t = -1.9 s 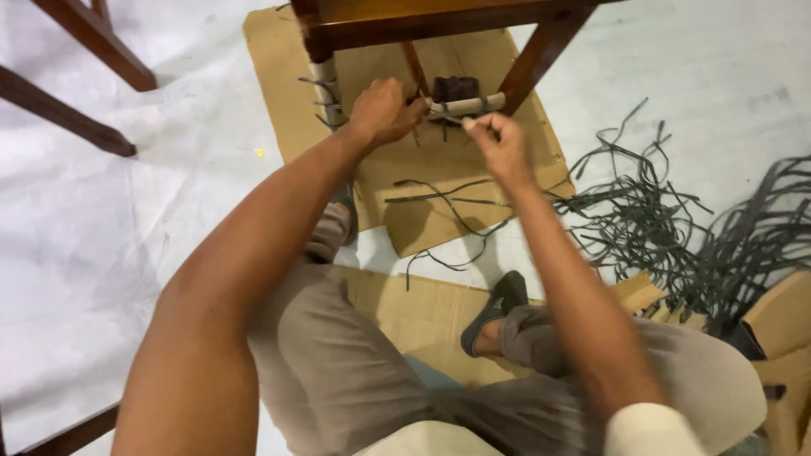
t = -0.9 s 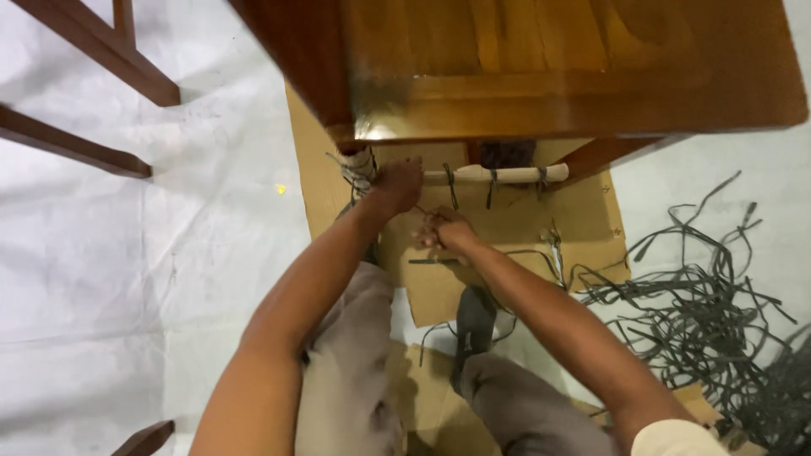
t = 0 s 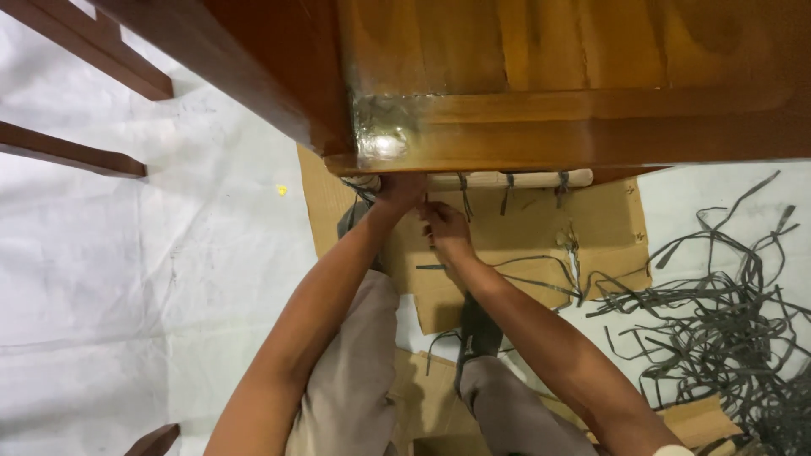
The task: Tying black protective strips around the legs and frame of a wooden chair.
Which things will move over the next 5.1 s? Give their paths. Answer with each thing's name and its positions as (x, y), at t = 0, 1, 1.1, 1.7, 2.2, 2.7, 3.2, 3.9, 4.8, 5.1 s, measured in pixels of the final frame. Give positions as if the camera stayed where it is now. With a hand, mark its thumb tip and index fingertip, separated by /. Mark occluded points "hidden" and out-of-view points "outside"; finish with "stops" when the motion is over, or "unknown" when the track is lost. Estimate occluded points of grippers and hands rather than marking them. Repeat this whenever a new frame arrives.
left hand: (421, 177)/(419, 156) (413, 206)/(418, 190) (409, 208)/(414, 191) (413, 202)/(418, 189) (410, 201)/(412, 190) (410, 200)/(412, 189) (410, 199)/(411, 188) (417, 209)/(415, 199) (407, 195)/(407, 189) (407, 194)/(410, 189)
right hand: (429, 211)/(419, 208) (431, 237)/(418, 220) (428, 236)/(418, 221) (425, 223)/(415, 212) (429, 188)/(437, 183) (427, 195)/(433, 191) (422, 208)/(424, 202) (425, 199)/(422, 205) (430, 203)/(434, 200) (419, 200)/(425, 183)

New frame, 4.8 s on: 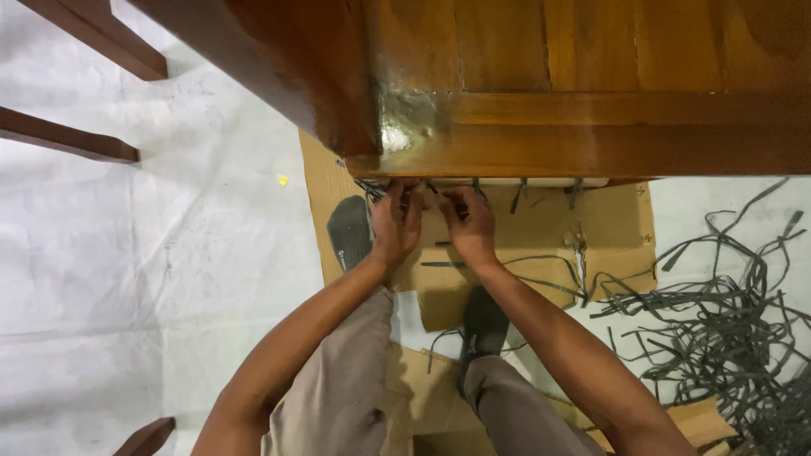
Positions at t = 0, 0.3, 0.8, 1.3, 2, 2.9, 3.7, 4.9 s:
black tying strip: (431, 189) (429, 190) (425, 193) (425, 192) (429, 206) (429, 196) (427, 194) (428, 187)
right hand: (441, 197)/(445, 195) (430, 194)/(438, 176) (439, 215)/(433, 203) (424, 216)/(428, 202) (427, 203)/(429, 204) (440, 188)/(434, 189) (434, 188)/(428, 187) (435, 188)/(434, 178)

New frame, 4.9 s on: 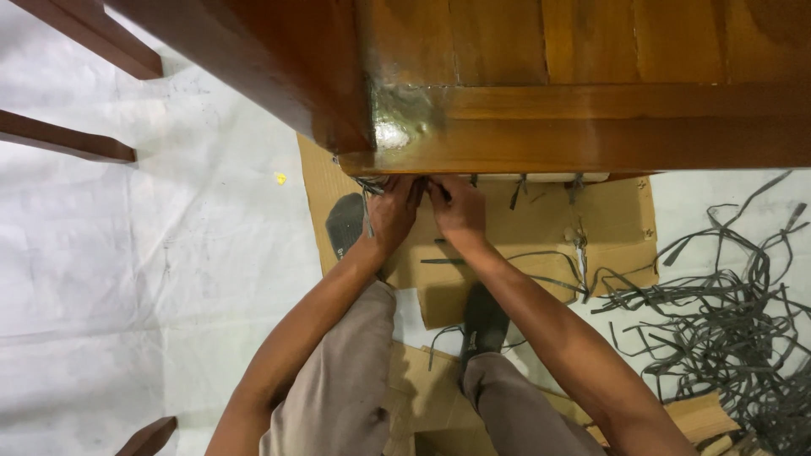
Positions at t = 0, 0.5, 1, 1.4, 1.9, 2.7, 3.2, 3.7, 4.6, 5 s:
right hand: (431, 184)/(430, 174) (428, 187)/(427, 177) (431, 187)/(424, 184) (433, 187)/(426, 183) (431, 188)/(426, 186) (430, 193)/(428, 193) (435, 203)/(430, 197) (432, 204)/(429, 202) (431, 202)/(428, 203) (462, 202)/(455, 201)

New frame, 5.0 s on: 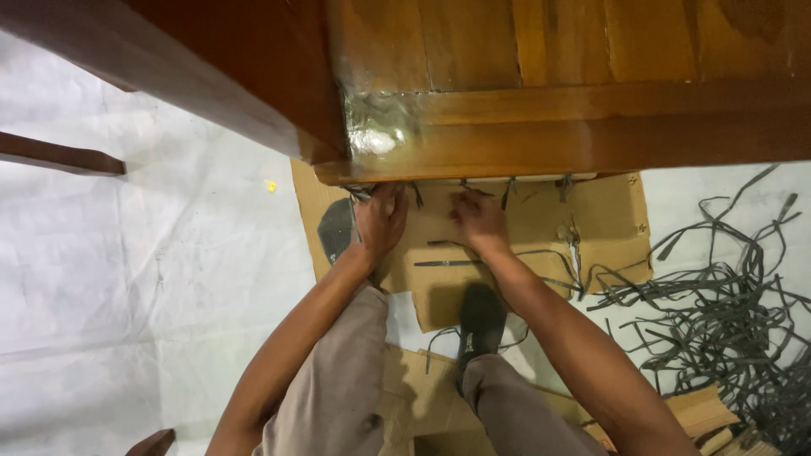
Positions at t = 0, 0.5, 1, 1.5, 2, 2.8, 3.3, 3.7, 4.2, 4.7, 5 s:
wooden chair: (520, 86) (520, 86) (509, 75) (529, 54) (552, 50) (538, 55) (547, 57) (536, 50) (542, 42) (540, 26) (520, 33)
large flat cardboard sheet: (482, 234) (482, 234) (482, 234) (482, 234) (482, 234) (482, 234) (482, 234) (459, 204) (456, 177) (452, 168) (444, 163)
left hand: (400, 192)/(399, 182) (340, 189)/(298, 178) (350, 144)/(275, 118) (350, 124)/(311, 96) (374, 110)/(323, 70) (349, 105)/(299, 63) (381, 251)/(376, 244) (434, 257)/(417, 251) (423, 258)/(415, 259) (418, 261)/(424, 262) (414, 259)/(419, 260)
right hand: (459, 202)/(451, 201) (631, 188)/(626, 182) (761, 134)/(777, 107) (771, 108)/(774, 71) (758, 92)/(757, 65) (750, 68)/(721, 46) outside outside outside outside outside/(804, 20)

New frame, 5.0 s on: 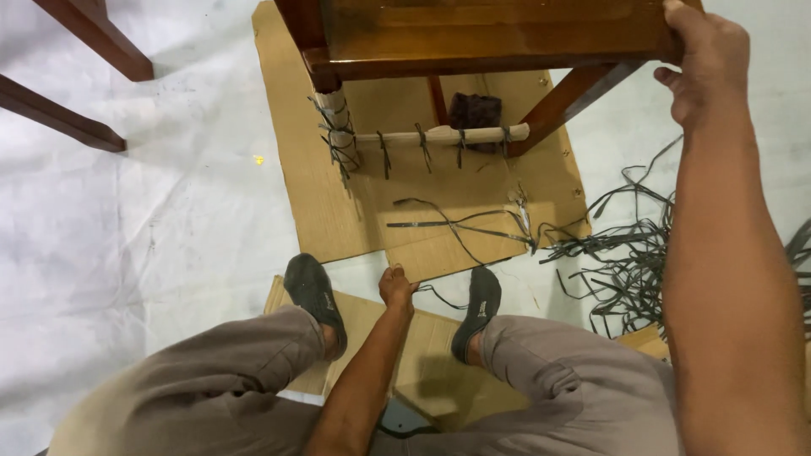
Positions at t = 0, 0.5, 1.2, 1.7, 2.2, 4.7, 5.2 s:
wooden chair: (475, 44) (472, 41) (466, 24) (458, 17) (459, 15) (510, 68) (521, 81)
large flat cardboard sheet: (422, 162) (418, 162) (415, 147) (410, 136) (404, 161) stops
loose black strips: (451, 224) (451, 224) (451, 224) (451, 224) (451, 224) (451, 224) (383, 209)
left hand: (399, 264)/(404, 266) (397, 266)/(397, 270) (374, 241)/(378, 243) (361, 220)/(364, 228) (322, 56)/(241, 44) unknown
right hand: (672, 6)/(666, 16) outside/(681, 21) outside/(664, 0) outside/(657, 9) outside (591, 158)/(578, 156) (608, 144)/(589, 141)

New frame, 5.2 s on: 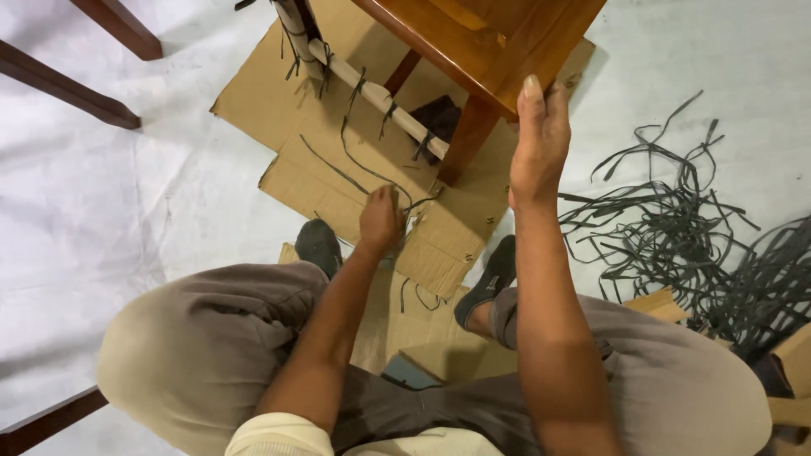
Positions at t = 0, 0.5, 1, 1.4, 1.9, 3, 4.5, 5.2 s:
wooden chair: (475, 44) (455, 32) stops
loose black strips: (367, 184) (377, 188) (490, 229) (537, 246) (569, 271) (554, 274) hidden hidden
folded cardboard piece with grey tape: (655, 307) (655, 307) (655, 307) (655, 307) (655, 307) (708, 324) (503, 145) (475, 140)
left hand: (397, 203)/(391, 185) (412, 221)/(407, 215) (495, 230)/(490, 228) (512, 261)/(509, 261) (562, 280)/(560, 276) (548, 292)/(552, 278) (475, 181)/(473, 171) (457, 169)/(447, 147)
right hand: (535, 85)/(523, 87) (538, 139)/(516, 133) (502, 211)/(498, 213) (586, 209)/(580, 211) (663, 266)/(645, 259) (630, 343)/(659, 351) (527, 150)/(545, 119) (486, 144)/(508, 126)

